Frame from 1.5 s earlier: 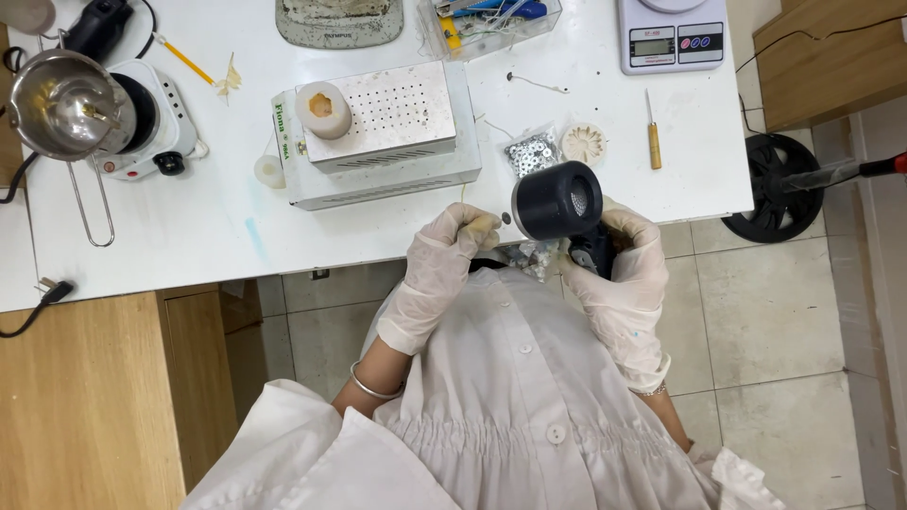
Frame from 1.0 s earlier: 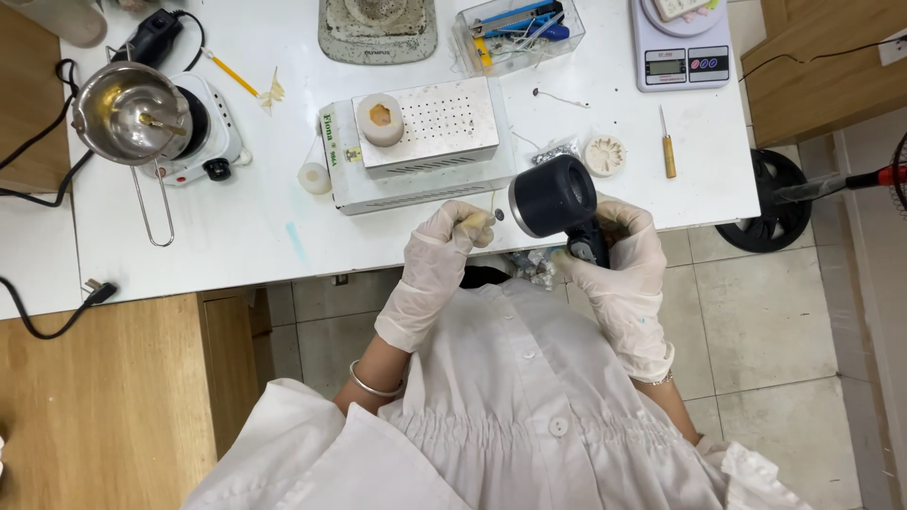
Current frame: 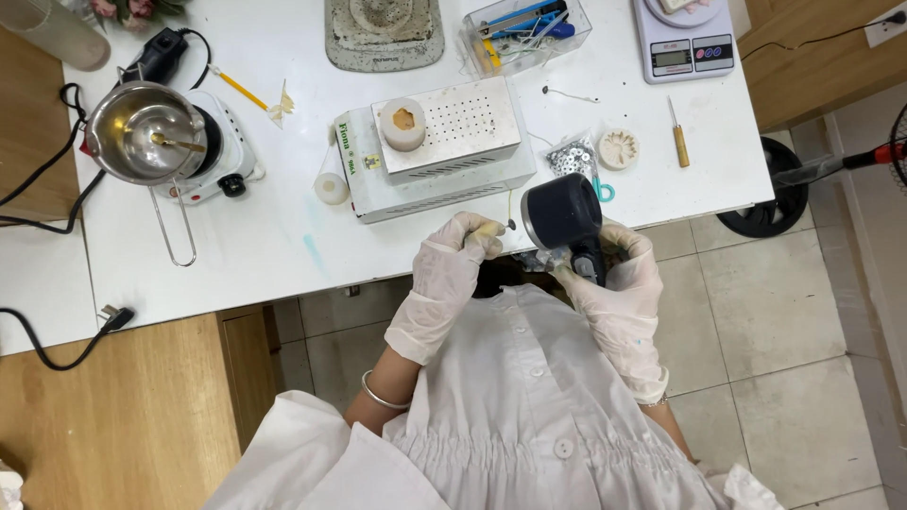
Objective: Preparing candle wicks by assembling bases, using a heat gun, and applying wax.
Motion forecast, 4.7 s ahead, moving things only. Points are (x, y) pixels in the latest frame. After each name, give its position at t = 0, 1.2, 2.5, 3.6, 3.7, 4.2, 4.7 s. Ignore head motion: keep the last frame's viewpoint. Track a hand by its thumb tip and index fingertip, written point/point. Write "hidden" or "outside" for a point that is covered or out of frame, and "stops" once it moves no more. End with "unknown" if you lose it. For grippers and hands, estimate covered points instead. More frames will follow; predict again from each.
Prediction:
black handheld blower: (571, 227) (621, 147) (622, 133) (628, 134) (629, 135) (632, 137) (636, 137)
short wick with metal base: (505, 227) (568, 167) (588, 123) (597, 122) (598, 123) (591, 125) (592, 140)
left hand: (486, 233)/(496, 232) (555, 174)/(543, 158) (580, 134)/(573, 116) (592, 132)/(585, 123) (592, 134)/(586, 123) (583, 135)/(577, 127) (582, 144)/(581, 137)
right hand: (560, 269)/(596, 231) (624, 179)/(633, 139) (626, 157)/(625, 132) (635, 159)/(630, 132) (635, 160)/(631, 133) (640, 159)/(632, 137) (643, 157)/(638, 136)

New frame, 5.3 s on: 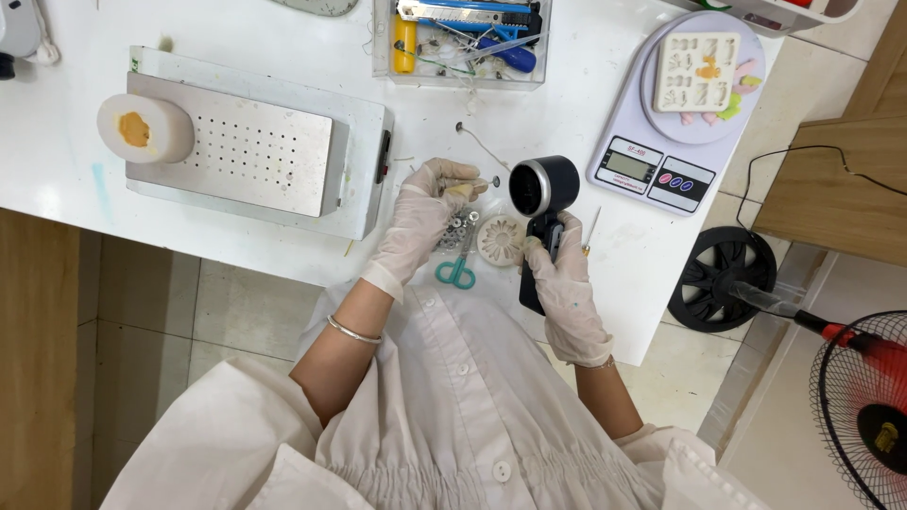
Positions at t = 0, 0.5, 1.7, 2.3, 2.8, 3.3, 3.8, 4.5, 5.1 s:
black handheld blower: (543, 215) (546, 217) (549, 214) (551, 214) (551, 213) (568, 200) (568, 185) (556, 192) (579, 206)
short wick with metal base: (489, 183) (493, 182) (498, 187) (498, 185) (495, 187) (492, 171) (502, 152) (474, 169) (474, 169)
left hand: (464, 197)/(473, 176) (470, 194)/(472, 177) (481, 195)/(477, 182) (480, 190)/(474, 179) (478, 193)/(472, 181) (480, 178)/(476, 166) (489, 154)/(481, 116) (458, 38)/outside outside
right hand: (531, 244)/(545, 213) (531, 244)/(547, 216) (533, 243)/(550, 212) (535, 241)/(551, 212) (536, 241)/(552, 212) (547, 226)/(571, 198) (547, 206)/(575, 184) (538, 212)/(563, 197) (627, 134)/(621, 127)

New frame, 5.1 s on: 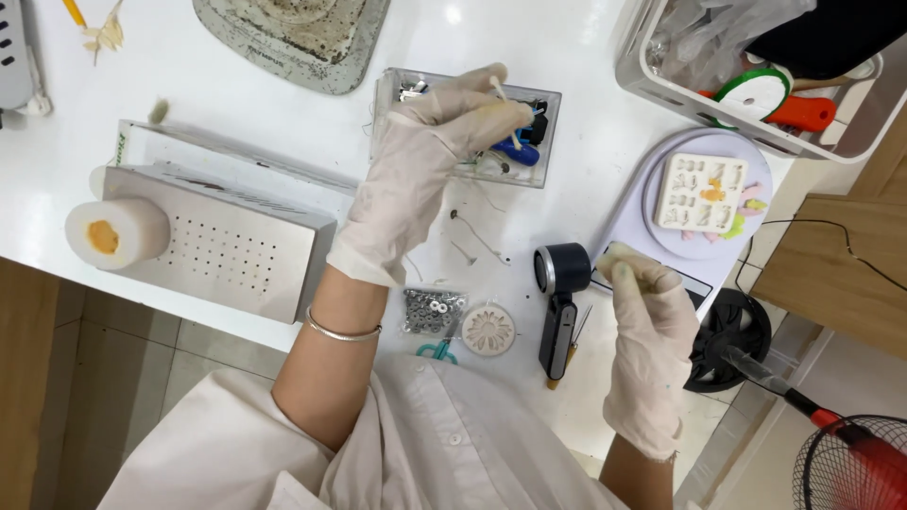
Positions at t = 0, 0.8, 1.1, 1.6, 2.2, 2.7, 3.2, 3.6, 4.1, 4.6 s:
plain white wick piece: (506, 113) (454, 407) (352, 445) (321, 399) (265, 432) (277, 454) (275, 478) (296, 476) (315, 461) (324, 461)
small teal scissors: (441, 347) (441, 347) (444, 350) (450, 355) (485, 377) (347, 478) (331, 469) (344, 466) (355, 470) (356, 474)
left hand: (501, 115)/(509, 103) (436, 400)/(461, 371) (338, 422)/(380, 394) (315, 424)/(336, 402) (259, 468)/(274, 414) (268, 486)/(283, 430) outside/(275, 466) (291, 502)/(300, 474) (308, 489)/(322, 445) (310, 489)/(327, 446)
right hand: (623, 274)/(619, 260) (483, 425)/(450, 427) (376, 475)/(340, 486) (435, 364)/(446, 366) (475, 385)/(481, 389) (319, 492)/(343, 490) (309, 487)/(325, 498) (329, 491)/(336, 504) (344, 492)/(348, 499) (342, 496)/(348, 504)

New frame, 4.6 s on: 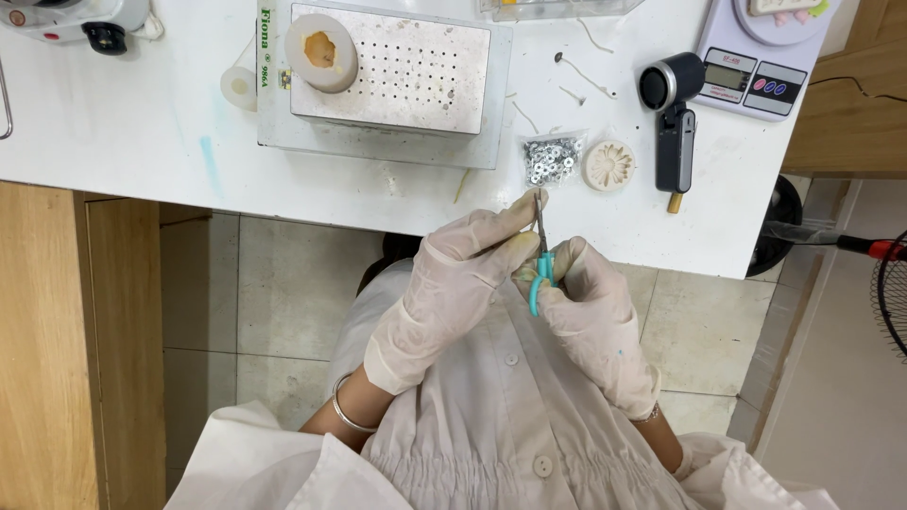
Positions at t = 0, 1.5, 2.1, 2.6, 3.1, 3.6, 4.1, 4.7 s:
plain white wick piece: (534, 215) (536, 213) (525, 201) (515, 197) (517, 205) (512, 223) (517, 229) (524, 218)
small teal scissors: (543, 261) (547, 264) (593, 245) (538, 252) (536, 252) (532, 257) (537, 264) (550, 259)
left hand: (527, 247)/(532, 204) (531, 242)/(547, 193) (523, 222)/(539, 197) (506, 218)/(524, 179) (511, 234)/(522, 192) (510, 246)/(522, 192) (518, 256)/(534, 195) (522, 239)/(539, 187)
right hand: (537, 281)/(545, 286) (541, 287)/(553, 297) (568, 267)/(590, 277) (535, 275)/(551, 285) (532, 277)/(559, 286) (525, 276)/(559, 281) (534, 285)/(563, 289) (541, 275)/(576, 285)

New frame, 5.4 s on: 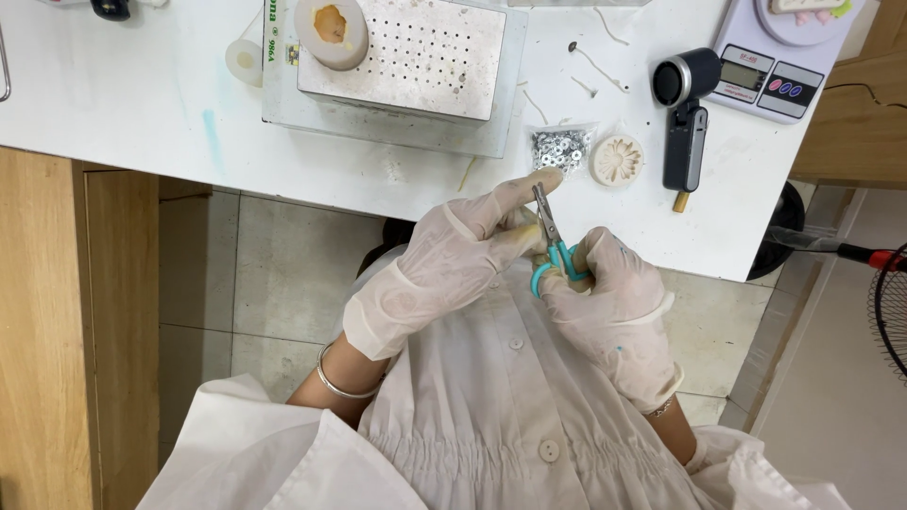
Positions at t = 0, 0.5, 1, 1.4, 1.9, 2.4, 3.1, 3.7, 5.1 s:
plain white wick piece: (539, 211) (543, 212) (523, 194) (514, 198) (506, 207) (581, 227) (706, 171) (635, 178) (597, 151)
small teal scissors: (554, 248) (556, 250) (601, 208) (519, 209) (518, 183) (527, 183) stops
clear bag of metal wick bases: (561, 149) (561, 149) (561, 149) (561, 149) (561, 149) (561, 149) (588, 139) (576, 141) (560, 149)
left hand: (536, 241)/(552, 177) (539, 241)/(560, 180) (520, 218)/(533, 188) (510, 224)/(513, 222) (504, 230)/(502, 229) (569, 239)/(565, 246) (561, 186)/(583, 105) (561, 180)/(553, 135) (547, 160)/(547, 138)
right hand: (547, 265)/(581, 274) (549, 271)/(580, 271) (579, 219)/(587, 240) (531, 220)/(543, 217) (530, 206)/(531, 197) (604, 215)/(574, 210) (713, 186)/(702, 182) (649, 186)/(639, 179) (604, 152)/(598, 152)

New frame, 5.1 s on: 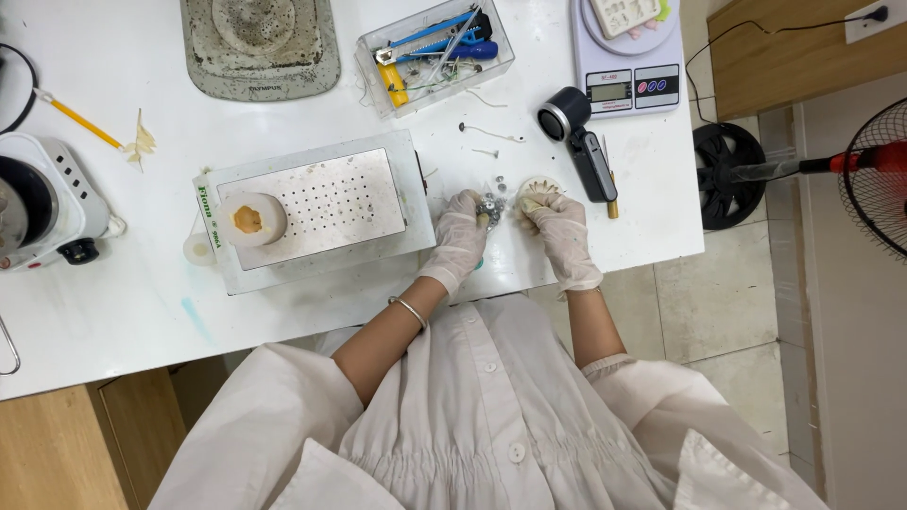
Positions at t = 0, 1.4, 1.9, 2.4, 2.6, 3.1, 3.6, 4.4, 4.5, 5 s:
plain white wick piece: (520, 203) (292, 350) (188, 379) (152, 428) (154, 435) (166, 415) (206, 383) (291, 329) (263, 356) (277, 367)
clear bag of metal wick bases: (489, 210) hidden (394, 263) stops
small round metal wick base: hidden (241, 382) (159, 409) (132, 431) (148, 429) (177, 397) (199, 379) (259, 348) (257, 356) (274, 367)
left hand: (485, 219)/(478, 201) (267, 385)/(221, 377) (156, 429)/(144, 395) (99, 438)/(148, 412) (113, 436)/(158, 407) (151, 398)/(180, 383) (168, 387)/(195, 361) (228, 394)/(223, 345) (241, 399)/(218, 355) (265, 409)/(231, 384)
right hand: (525, 202)/(521, 202) (308, 361)/(289, 323) (218, 407)/(236, 394) (170, 429)/(172, 392) (171, 432)/(168, 398) (183, 404)/(185, 377) (222, 382)/(227, 356) (302, 344)/(322, 311) (293, 356)/(312, 314) (295, 366)/(311, 325)

